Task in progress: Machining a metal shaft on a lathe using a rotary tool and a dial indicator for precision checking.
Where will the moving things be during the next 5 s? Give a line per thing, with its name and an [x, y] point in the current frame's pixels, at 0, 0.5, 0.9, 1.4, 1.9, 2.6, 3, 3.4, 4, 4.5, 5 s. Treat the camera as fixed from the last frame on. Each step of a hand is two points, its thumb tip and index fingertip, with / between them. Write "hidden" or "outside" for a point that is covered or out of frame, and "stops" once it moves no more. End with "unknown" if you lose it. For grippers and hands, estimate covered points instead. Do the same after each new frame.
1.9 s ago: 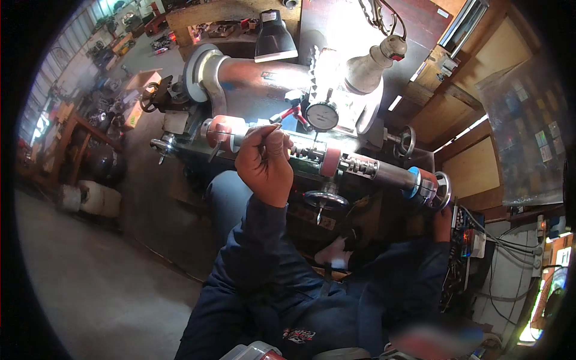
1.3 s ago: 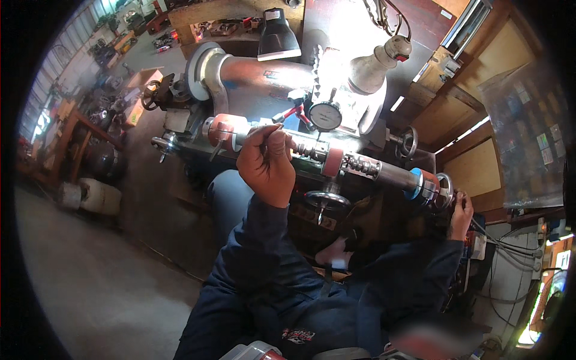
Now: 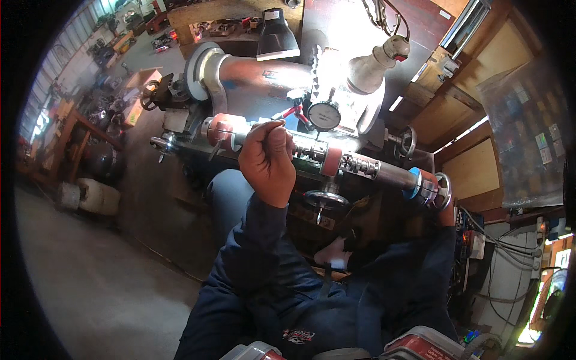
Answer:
thin metal hex key: [279, 122] [277, 117] [280, 118] [283, 122] [302, 130] [305, 132] [306, 134] [321, 125] hidden hidden hidden
lobed metal shaft: [311, 154] [310, 157] [310, 157] [309, 157] hidden hidden hidden hidden [323, 157] stops
left hand: [279, 130]/[281, 124] [280, 125]/[285, 123] [290, 123]/[297, 124] [295, 126]/[298, 128] [313, 134]/[307, 139] [334, 144]/[333, 141] [328, 143]/[322, 139] [330, 128]/[327, 127] [382, 248]/[383, 245] [375, 242]/[372, 239] [372, 239]/[370, 236]
right hand: [424, 174]/[417, 174] [459, 191]/[452, 187] [450, 189]/[450, 182] [448, 194]/[451, 185] [448, 193]/[451, 186] [448, 194]/[452, 186] [450, 191]/[448, 183] [434, 197]/[434, 191] [459, 198]/[456, 196] [448, 183]/[444, 178] [442, 206]/[440, 201]

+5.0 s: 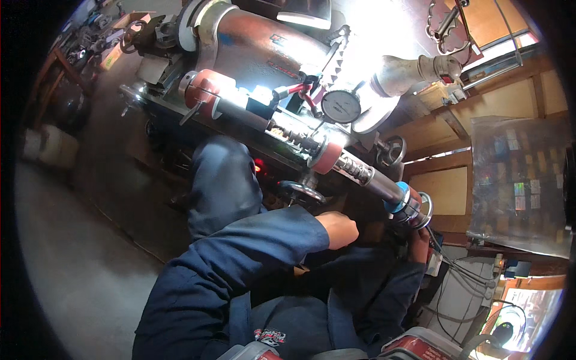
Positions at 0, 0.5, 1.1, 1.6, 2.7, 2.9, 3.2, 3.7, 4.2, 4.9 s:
left hand: [342, 243]/[340, 239] [340, 238]/[338, 236] [340, 237]/[337, 235] [339, 236]/[337, 235] [340, 233]/[339, 232] [339, 232]/[337, 231] stops
right hand: [414, 222]/[412, 217] [439, 205]/[431, 204] [419, 192]/[412, 191] [415, 202]/[410, 199] [438, 210]/[430, 211] [439, 202]/[432, 202] [436, 200]/[429, 202] [435, 199]/[429, 200] [419, 193]/[413, 195] [411, 212]/[408, 208]

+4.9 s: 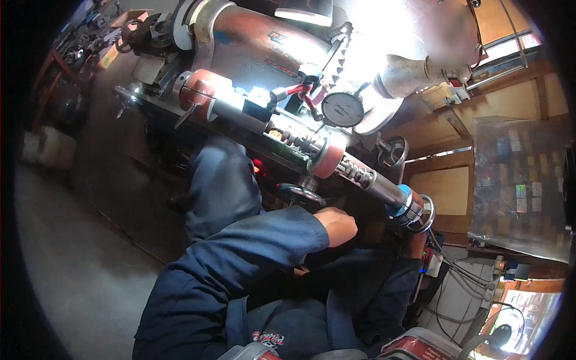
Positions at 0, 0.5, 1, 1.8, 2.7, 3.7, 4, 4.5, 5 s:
lobed metal shaft: [304, 144] [304, 143] [304, 143] [305, 143] [304, 144] [302, 145] [302, 144] [304, 146] [293, 140]
left hand: [336, 233]/[335, 233] [337, 233]/[336, 234] [336, 233]/[334, 233] [347, 241]/[342, 239] [364, 233]/[361, 226] [308, 149]/[305, 144] [307, 152]/[304, 150] [308, 157]/[306, 151] [329, 175]/[329, 171]
right hand: [412, 213]/[409, 210] [429, 229]/[423, 225] [443, 207]/[433, 208] [427, 195]/[416, 195] [441, 214]/[431, 213] [427, 219]/[431, 211] [427, 219]/[431, 211] [427, 218]/[433, 212] [400, 222]/[415, 211]

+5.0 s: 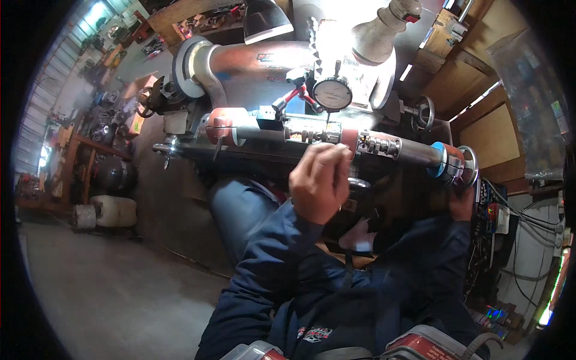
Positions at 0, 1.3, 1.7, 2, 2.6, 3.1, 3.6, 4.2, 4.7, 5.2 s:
left hand: [350, 156]/[347, 153] [390, 217]/[385, 211] [389, 217]/[386, 211] [386, 215]/[380, 211] [388, 213]/[381, 209] [388, 212]/[381, 208] [386, 212]/[381, 207] [386, 211]/[380, 207] stops
right hand: [451, 183]/[463, 167] [455, 141]/[460, 149] [490, 174]/[495, 164] [457, 177]/[475, 161] [455, 175]/[465, 160] [471, 181]/[466, 172] [472, 180]/[475, 171] [460, 182]/[478, 177] [471, 175]/[485, 161] [463, 146]/[459, 148]

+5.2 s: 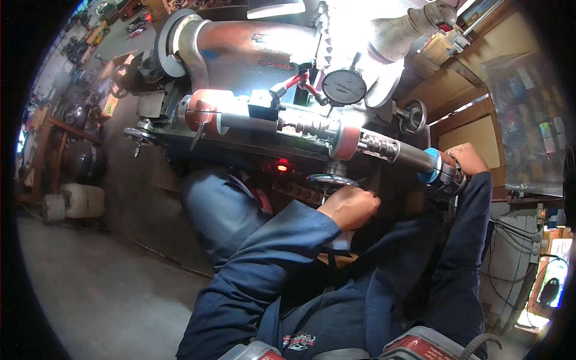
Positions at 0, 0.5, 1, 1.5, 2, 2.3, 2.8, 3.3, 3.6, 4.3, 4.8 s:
thin metal hex key: hidden hidden hidden hidden hidden hidden hidden hidden [398, 201] [385, 107] [383, 108]
left hand: [367, 212]/[366, 208] [368, 211]/[366, 207] [370, 213]/[366, 208] [370, 213]/[366, 208] [371, 212]/[366, 207] [370, 212]/[366, 208] [370, 213]/[367, 207] [392, 212]/[391, 205] [391, 203]/[393, 192] [326, 139]/[324, 138] [327, 140]/[322, 133]
right hand: [452, 153]/[446, 154] [452, 146]/[447, 152] [471, 165]/[465, 161] [445, 159]/[440, 152] [448, 185]/[447, 178] [452, 190]/[451, 183] [461, 178]/[465, 171] [470, 154]/[472, 144] [374, 213]/[370, 193] [390, 93]/[400, 66] [397, 95]/[387, 77]

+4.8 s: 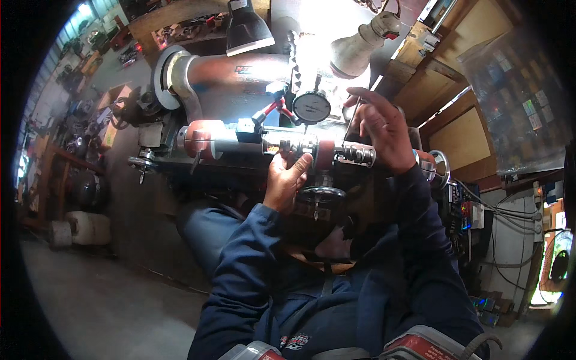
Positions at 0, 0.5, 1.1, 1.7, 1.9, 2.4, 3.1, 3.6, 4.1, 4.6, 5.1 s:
thin metal hex key: [351, 120] [350, 121] [372, 108] [365, 126] [359, 126] [353, 123] [350, 127] [389, 121] [361, 120] [347, 141] [344, 143]
left hand: [309, 155]/[304, 149] [306, 156]/[299, 136] [306, 152]/[299, 143] [278, 146]/[295, 160] [288, 149]/[293, 159] [306, 158]/[298, 142] [306, 157]/[297, 130] [304, 152]/[293, 151] [281, 149]/[295, 160] [305, 161]/[298, 156] [305, 162]/[299, 154]
right hand: [361, 106]/[352, 91] [353, 89]/[347, 96] [409, 86]/[395, 86] [386, 100]/[378, 96] [376, 100]/[369, 97] [365, 107]/[348, 99] [352, 96]/[349, 104] [412, 96]/[396, 96] [372, 120]/[369, 116] [350, 141]/[349, 138] [354, 145]/[351, 141]

